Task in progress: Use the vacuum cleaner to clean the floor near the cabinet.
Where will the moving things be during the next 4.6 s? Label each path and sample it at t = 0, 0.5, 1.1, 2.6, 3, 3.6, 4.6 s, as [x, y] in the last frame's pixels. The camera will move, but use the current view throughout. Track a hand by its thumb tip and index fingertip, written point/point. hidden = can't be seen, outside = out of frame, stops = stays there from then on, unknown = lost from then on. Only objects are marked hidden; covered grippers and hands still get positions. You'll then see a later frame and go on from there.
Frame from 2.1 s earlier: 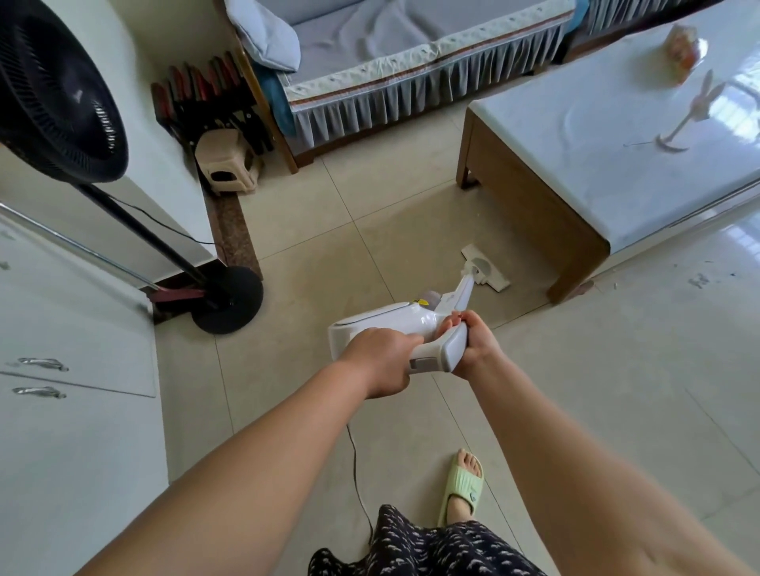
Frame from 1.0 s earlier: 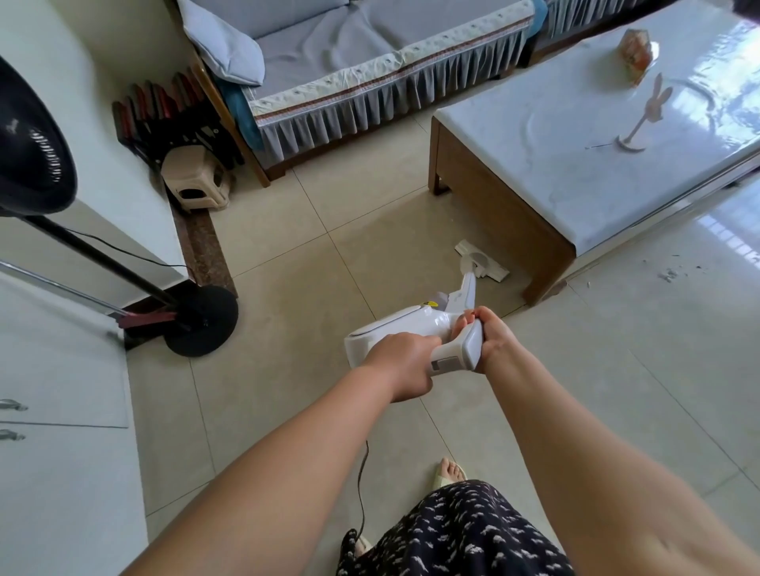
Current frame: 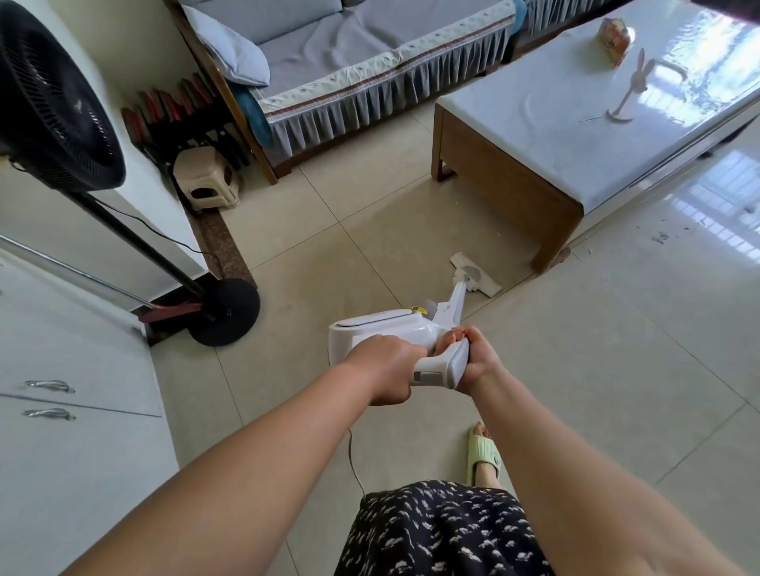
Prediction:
white corded stick vacuum cleaner: [422, 330] [449, 310] [430, 306] [447, 228] [379, 229] [361, 214] [400, 169]
left hand: [405, 371]/[421, 363] [444, 355]/[455, 347] [426, 344]/[439, 337] [436, 244]/[452, 241] [371, 257]/[385, 247] [352, 238]/[364, 230] [395, 192]/[402, 187]
right hand: [447, 333]/[453, 332] [478, 308]/[484, 311] [466, 306]/[474, 312] [475, 231]/[482, 233] [409, 228]/[410, 226] [388, 213]/[394, 215] [425, 169]/[428, 165]

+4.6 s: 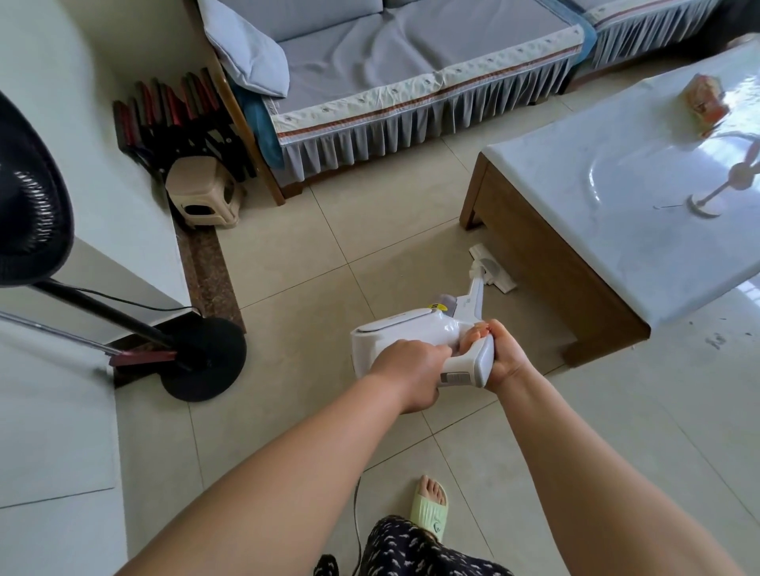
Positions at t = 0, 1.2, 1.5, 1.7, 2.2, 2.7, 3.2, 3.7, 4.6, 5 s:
white corded stick vacuum cleaner: [439, 327] [324, 421] [255, 516] outside [286, 533] [364, 438] [375, 412] outside [333, 474] [380, 427]
left hand: [431, 375]/[441, 364] [302, 483]/[315, 466] outside/[242, 570] outside outside [360, 508]/[367, 497] [370, 474]/[378, 459] outside [339, 545]/[343, 526] [393, 489]/[397, 467]
right hand: [474, 322]/[480, 326] [356, 399]/[363, 412] [290, 483]/[300, 498] [267, 535]/[271, 561] [335, 494]/[344, 504] [398, 410]/[408, 418] [401, 390]/[414, 392] [310, 536]/[320, 552] [365, 438]/[378, 448] [409, 397]/[422, 402]

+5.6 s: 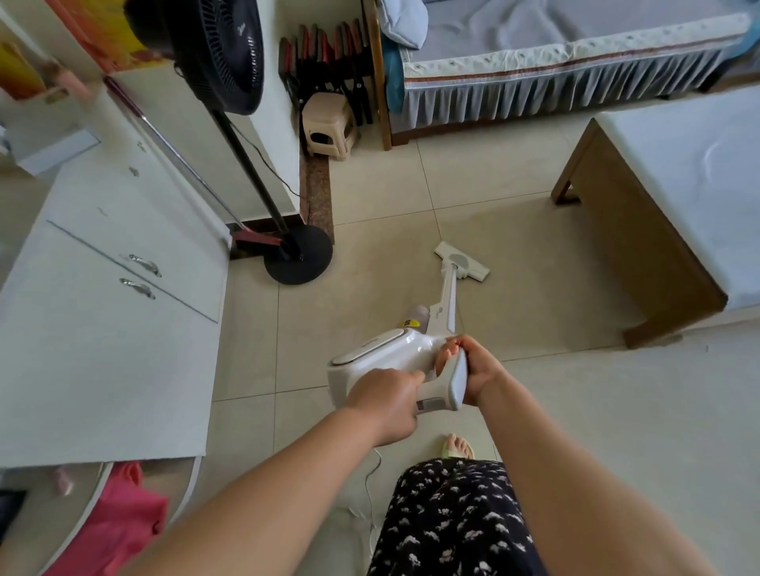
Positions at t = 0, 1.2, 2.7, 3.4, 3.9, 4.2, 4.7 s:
white corded stick vacuum cleaner: [419, 343] outside outside outside outside outside outside
left hand: [410, 404]/[414, 395] outside outside outside outside outside outside
right hand: [443, 343]/[453, 346] outside outside outside outside outside outside

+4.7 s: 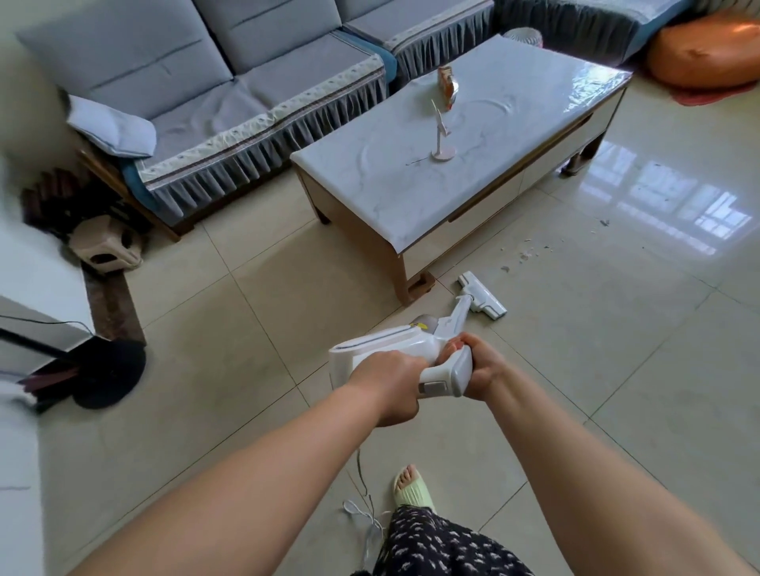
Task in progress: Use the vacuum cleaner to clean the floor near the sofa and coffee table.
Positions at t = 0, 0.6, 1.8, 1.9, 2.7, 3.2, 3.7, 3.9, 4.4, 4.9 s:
white corded stick vacuum cleaner: [420, 342] [438, 363] [424, 316] [421, 307] [414, 261] [457, 212] [507, 186] [529, 177] [522, 177] [498, 190]
left hand: [412, 385]/[429, 374] [440, 409]/[449, 394] [422, 357]/[432, 342] [414, 341]/[427, 326] [394, 288]/[411, 283] [440, 232]/[453, 229] [496, 206]/[507, 203] [524, 195]/[536, 192] [512, 196]/[524, 195] [477, 217]/[489, 217]
right hand: [443, 341]/[444, 343] [466, 355]/[476, 360] [450, 311]/[456, 316] [443, 303]/[450, 306] [434, 269]/[441, 273] [475, 223]/[483, 228] [525, 196]/[533, 198] [550, 183]/[557, 187] [543, 190]/[550, 190] [515, 196]/[523, 212]

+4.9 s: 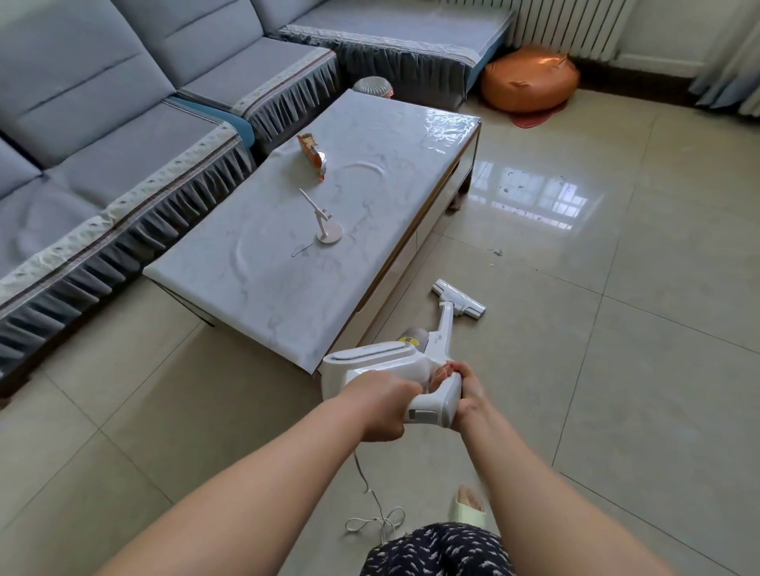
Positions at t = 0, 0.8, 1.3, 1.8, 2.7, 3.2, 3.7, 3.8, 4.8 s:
white corded stick vacuum cleaner: [414, 359] [489, 283] [532, 248] [517, 226] [507, 193] [541, 170] [571, 149] [577, 146] [606, 134]
left hand: [402, 412]/[415, 405] [486, 322]/[495, 316] [532, 283]/[540, 278] [515, 256]/[522, 251] [500, 216]/[509, 213] [533, 192]/[540, 190] [562, 173]/[571, 168] [568, 170]/[575, 168] [601, 155]/[609, 153]
right hand: [438, 364]/[449, 369] [517, 285]/[516, 292] [555, 247]/[550, 257] [541, 225]/[536, 238] [527, 189]/[524, 207] [557, 167]/[558, 183] [596, 144]/[588, 164] [602, 141]/[594, 160] [623, 133]/[624, 147]

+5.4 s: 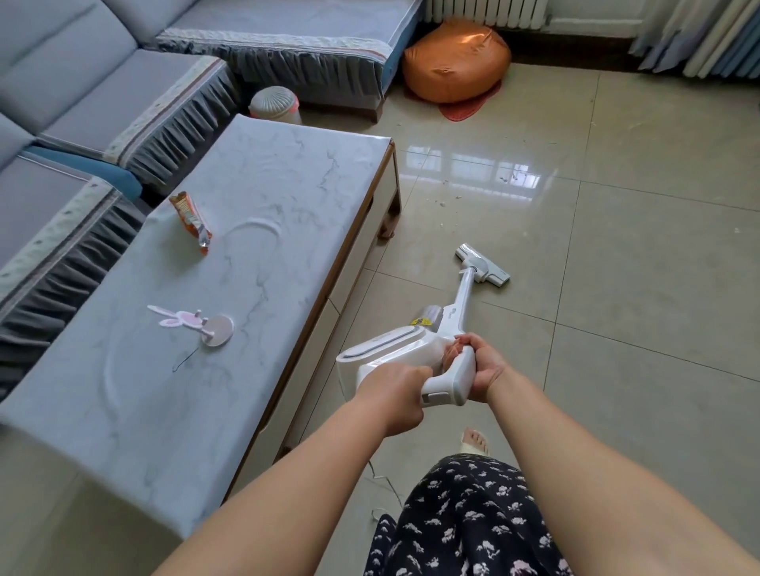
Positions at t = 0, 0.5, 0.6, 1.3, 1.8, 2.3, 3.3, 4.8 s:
white corded stick vacuum cleaner: [426, 343] [412, 444] [416, 462] outside outside outside outside [703, 232]
left hand: [417, 397]/[426, 389] [409, 520]/[418, 505] [410, 542]/[420, 526] outside outside outside outside [744, 267]/[738, 258]
right hand: [449, 344]/[457, 349] [441, 436]/[451, 448] [444, 453]/[454, 468] outside outside outside outside [704, 233]/[716, 230]

